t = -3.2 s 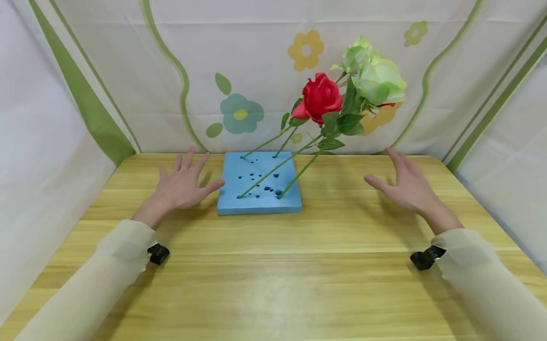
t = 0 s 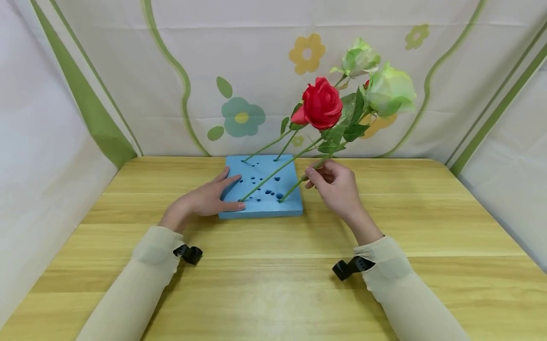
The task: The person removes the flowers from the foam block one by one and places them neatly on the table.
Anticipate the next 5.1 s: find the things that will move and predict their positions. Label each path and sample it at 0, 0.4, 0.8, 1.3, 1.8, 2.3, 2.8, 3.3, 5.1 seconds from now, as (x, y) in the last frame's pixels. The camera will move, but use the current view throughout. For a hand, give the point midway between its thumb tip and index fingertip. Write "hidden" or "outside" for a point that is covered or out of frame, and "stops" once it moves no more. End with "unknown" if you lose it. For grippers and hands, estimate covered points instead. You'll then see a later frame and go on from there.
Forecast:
pale green artificial rose: (334, 152) (345, 147) (346, 150) (347, 149) (353, 144) (360, 151) (365, 153) (355, 157) (353, 176)
right hand: (307, 172) (308, 171) (310, 170) (313, 168) (326, 161) (348, 158) (351, 159) (348, 166) (353, 183)

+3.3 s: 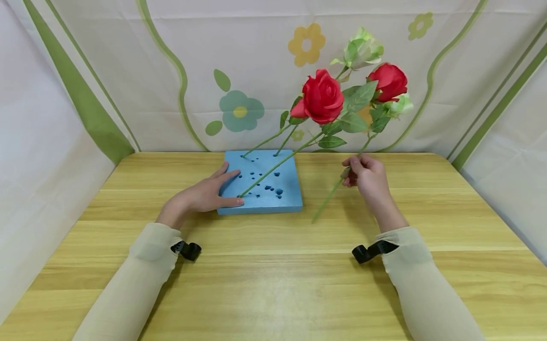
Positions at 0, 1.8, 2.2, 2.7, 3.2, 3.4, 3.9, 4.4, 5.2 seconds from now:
pale green artificial rose: (359, 154) (356, 173) (354, 180) (351, 189) stops
right hand: (349, 161) (354, 178) (351, 183) (350, 190) (350, 182) (350, 177) (346, 167) (328, 164) (301, 162)

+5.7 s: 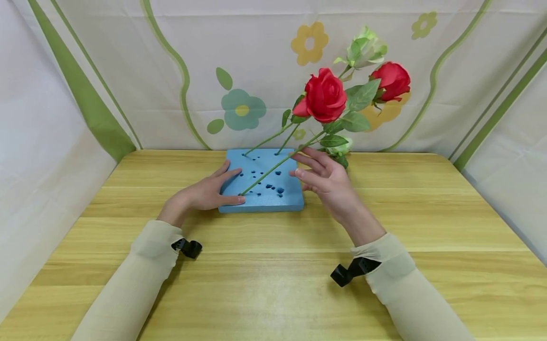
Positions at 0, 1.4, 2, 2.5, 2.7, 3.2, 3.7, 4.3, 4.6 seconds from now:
red artificial rose: (315, 138) (330, 152) (332, 153) (333, 152) (333, 152) (358, 140) (361, 139) (362, 142) (354, 146)
right hand: (301, 159) (292, 167) (289, 170) (287, 170) (290, 167) (328, 147) (334, 144) (341, 145) (342, 149)

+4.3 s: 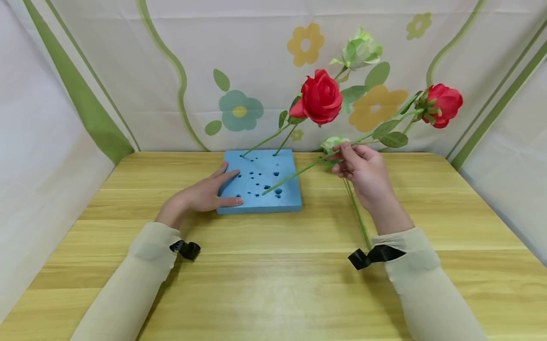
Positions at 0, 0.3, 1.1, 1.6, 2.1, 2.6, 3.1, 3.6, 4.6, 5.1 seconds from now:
red artificial rose: (359, 142) (348, 147) (340, 161) (340, 172) (359, 173) (364, 187) (362, 199) (361, 201) (358, 195) (358, 195)
right hand: (337, 146) (338, 150) (343, 167) (349, 173) (364, 177) (368, 185) (362, 193) (362, 195) (372, 174) (364, 162)

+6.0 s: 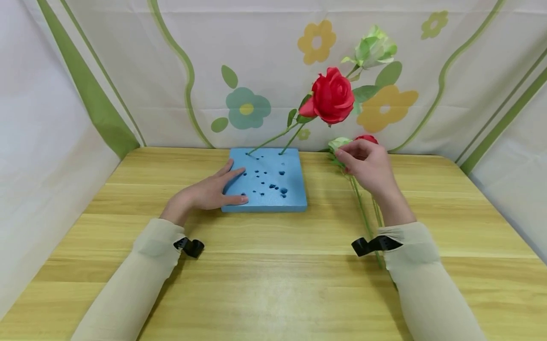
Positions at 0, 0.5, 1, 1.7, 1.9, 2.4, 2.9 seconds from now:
right hand: (339, 152) (323, 145) (322, 140) (318, 138) (315, 135) (289, 134) unknown

